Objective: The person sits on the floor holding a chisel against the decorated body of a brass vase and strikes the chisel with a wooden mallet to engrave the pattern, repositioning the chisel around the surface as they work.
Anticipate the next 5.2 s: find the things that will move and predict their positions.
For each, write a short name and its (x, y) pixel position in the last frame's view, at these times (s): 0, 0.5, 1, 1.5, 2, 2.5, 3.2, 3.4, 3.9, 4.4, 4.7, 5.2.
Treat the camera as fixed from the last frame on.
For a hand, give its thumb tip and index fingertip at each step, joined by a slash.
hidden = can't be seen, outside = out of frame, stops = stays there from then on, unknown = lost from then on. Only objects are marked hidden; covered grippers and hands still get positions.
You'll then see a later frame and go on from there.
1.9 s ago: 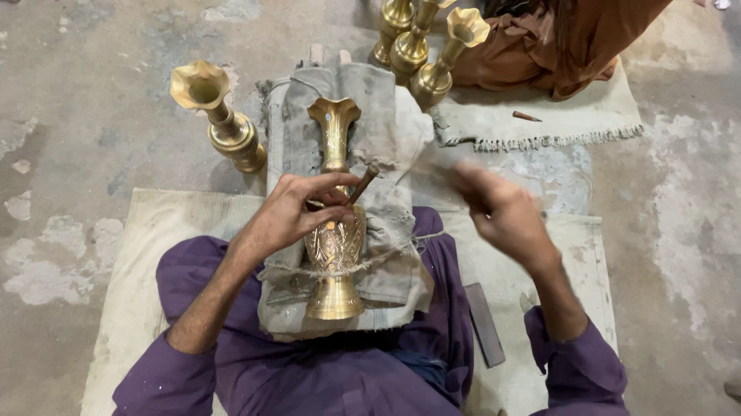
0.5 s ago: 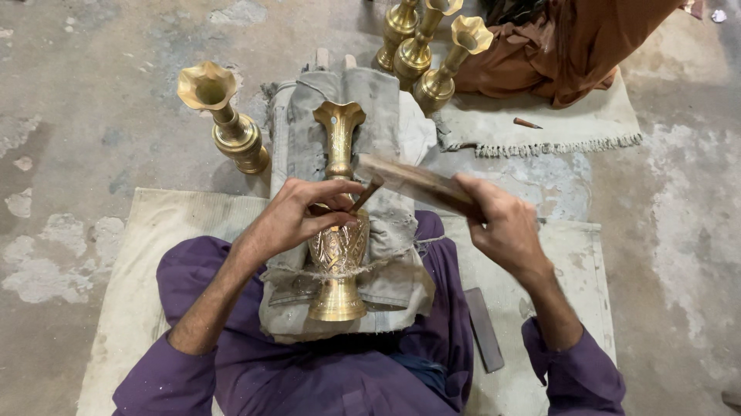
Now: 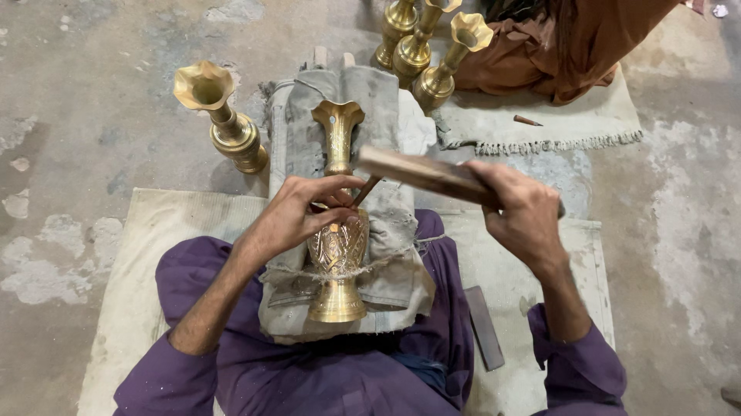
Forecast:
wooden mallet stick: (449, 181) (444, 183) (444, 188) (447, 194) (428, 199) (450, 161) (475, 145) (442, 165) (445, 171) (445, 181) (474, 173) (448, 166)
right hand: (483, 194)/(471, 162) (478, 202)/(466, 169) (480, 210)/(468, 177) (481, 212)/(475, 181) (458, 229)/(449, 189) (473, 210)/(477, 164) (474, 195)/(477, 155) (472, 197)/(468, 155) (475, 200)/(470, 163) (477, 204)/(471, 170) (475, 206)/(480, 179) (473, 210)/(478, 165)

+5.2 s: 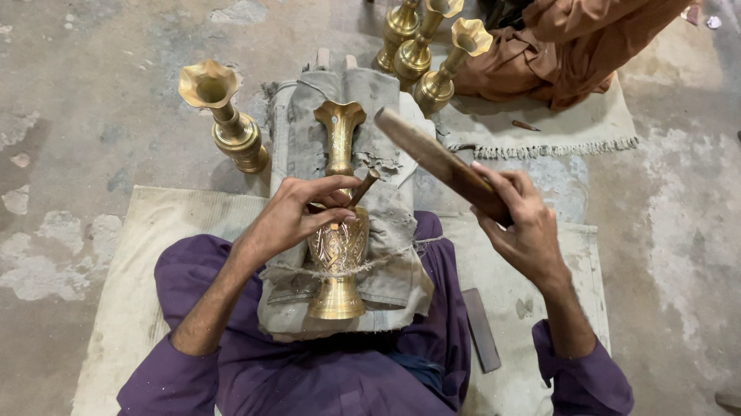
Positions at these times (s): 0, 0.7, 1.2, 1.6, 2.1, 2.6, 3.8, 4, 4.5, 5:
wooden mallet stick: (447, 168) (441, 191) (487, 149) (471, 163) (494, 153) (452, 192) (473, 167) (451, 187) (455, 194) (453, 197)
right hand: (471, 212)/(476, 167) (480, 216)/(468, 172) (477, 214)/(473, 172) (488, 212)/(480, 170) (479, 211)/(478, 179) (491, 207)/(476, 172) (481, 208)/(484, 165) (488, 206)/(480, 169) (487, 205)/(477, 175) (484, 212)/(475, 181)

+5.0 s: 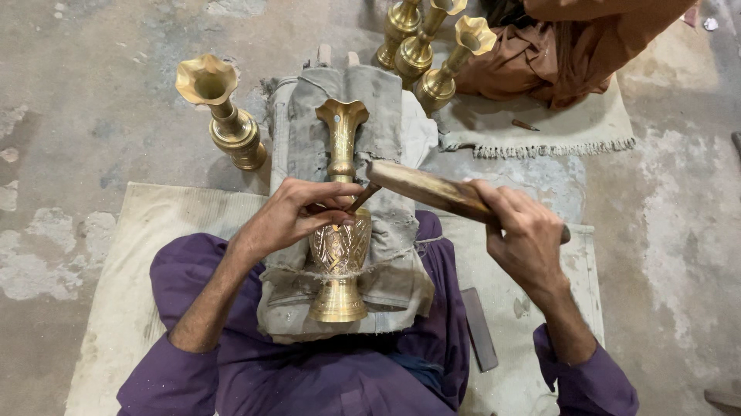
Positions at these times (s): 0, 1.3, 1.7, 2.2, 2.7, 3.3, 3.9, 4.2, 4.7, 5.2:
small metal chisel: (362, 198) (365, 188) (366, 188) (364, 187) (365, 186) (295, 159) (340, 180) (356, 186) (360, 198) (360, 199)
wooden mallet stick: (454, 198) (464, 205) (453, 189) (454, 194) (453, 201) (326, 306) (346, 285) (485, 257) (444, 167) (456, 189)
left hand: (346, 220)/(362, 187) (355, 212)/(365, 178) (353, 213)/(364, 178) (353, 211)/(365, 176) (349, 209)/(362, 175) (302, 186)/(296, 154) (336, 207)/(338, 170) (345, 214)/(355, 179) (346, 220)/(359, 187) (346, 221)/(360, 187)
right hand: (484, 212)/(477, 181) (419, 269)/(426, 247) (487, 216)/(484, 177) (488, 219)/(479, 174) (484, 229)/(477, 184) (371, 327)/(361, 292) (375, 321)/(372, 287) (409, 281)/(426, 267) (446, 228)/(464, 180) (486, 208)/(481, 169)

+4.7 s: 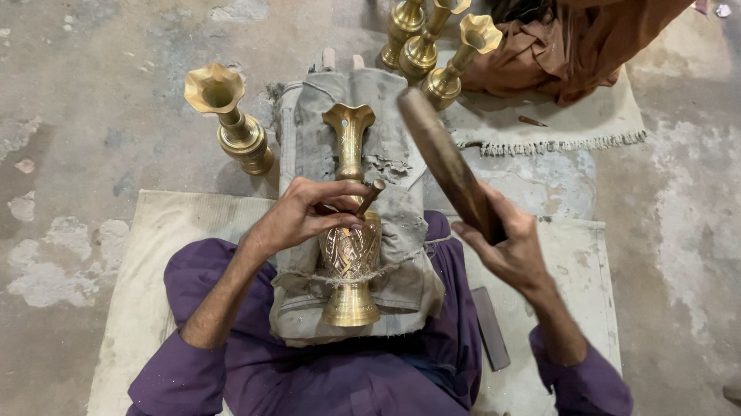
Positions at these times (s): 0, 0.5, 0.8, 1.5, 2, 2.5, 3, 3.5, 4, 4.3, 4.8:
wooden mallet stick: (452, 168) (464, 189) (473, 183) (464, 203) (471, 195) (483, 190) (489, 195) (494, 168) (487, 178) (461, 201) (462, 205)
right hand: (455, 229)/(472, 180) (495, 208)/(489, 169) (495, 209)/(493, 167) (502, 221)/(494, 181) (500, 219)/(499, 175) (498, 214)/(498, 172) (494, 214)/(493, 173) (502, 211)/(495, 169) (499, 215)/(489, 174) (500, 216)/(493, 176) (501, 224)/(484, 190)

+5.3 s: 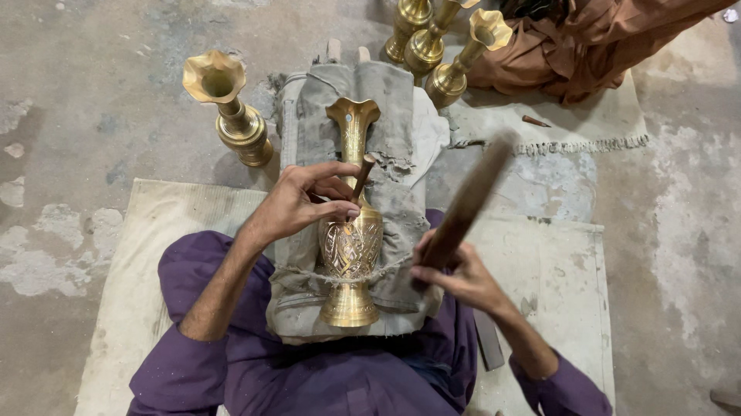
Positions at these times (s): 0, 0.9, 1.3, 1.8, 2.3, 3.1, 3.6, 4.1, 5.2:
wooden mallet stick: (465, 208) (458, 131) (453, 162) (458, 171) (449, 153) (492, 96) (476, 146) (459, 165) (471, 164)
right hand: (414, 273)/(415, 250) (491, 187)/(472, 131) (495, 189)/(467, 140) (497, 197)/(466, 151) (484, 180)/(470, 134) (483, 176)/(486, 122) (492, 181)/(480, 136) (499, 186)/(477, 143) (482, 183)/(479, 137)

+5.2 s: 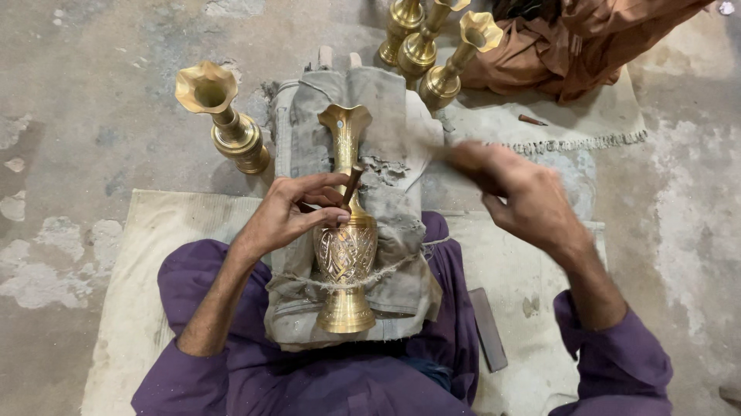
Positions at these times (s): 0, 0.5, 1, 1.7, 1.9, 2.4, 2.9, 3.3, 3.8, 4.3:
wooden mallet stick: (465, 165) (466, 109) (469, 143) (451, 169) (475, 105) (469, 122) (469, 136) (440, 177) (432, 184) (462, 137)
right hand: (478, 184)/(472, 139) (475, 185)/(473, 138) (483, 180)/(475, 140) (486, 183)/(466, 149) (481, 179)/(478, 135) (484, 183)/(473, 145) (488, 187)/(477, 151) (486, 198)/(474, 162) (457, 225)/(454, 177) (482, 197)/(480, 146)

